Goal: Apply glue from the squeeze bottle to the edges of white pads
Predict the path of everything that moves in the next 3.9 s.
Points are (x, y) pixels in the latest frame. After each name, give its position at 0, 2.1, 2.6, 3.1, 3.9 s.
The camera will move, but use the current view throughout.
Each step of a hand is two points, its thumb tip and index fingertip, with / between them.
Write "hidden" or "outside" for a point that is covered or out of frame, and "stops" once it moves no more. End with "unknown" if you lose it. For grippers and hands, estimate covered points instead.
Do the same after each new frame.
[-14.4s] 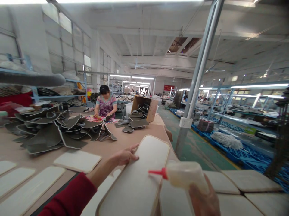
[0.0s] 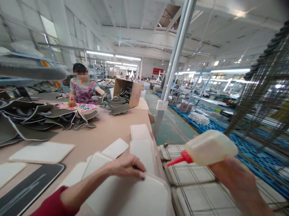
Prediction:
glue squeeze bottle with red nozzle: (208, 149) (192, 156) (195, 154) (199, 151) (184, 151)
white rounded rectangular pad: (129, 198) outside outside outside outside
left hand: (148, 184)/(139, 185) (140, 205)/(142, 200) (129, 192)/(132, 189) (138, 191)/(141, 189) (139, 195)/(143, 195)
right hand: (223, 153)/(208, 138) (210, 152)/(190, 140) unknown

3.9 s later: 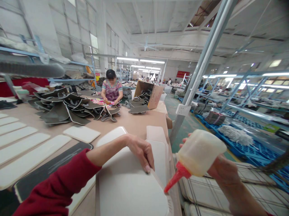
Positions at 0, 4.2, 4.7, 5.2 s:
glue squeeze bottle with red nozzle: (200, 154) hidden hidden (212, 171)
white rounded rectangular pad: (130, 185) (121, 164) (118, 167) (123, 166)
left hand: (149, 175)/(152, 180) (138, 141)/(136, 146) (136, 138)/(135, 141) (137, 137)/(136, 141)

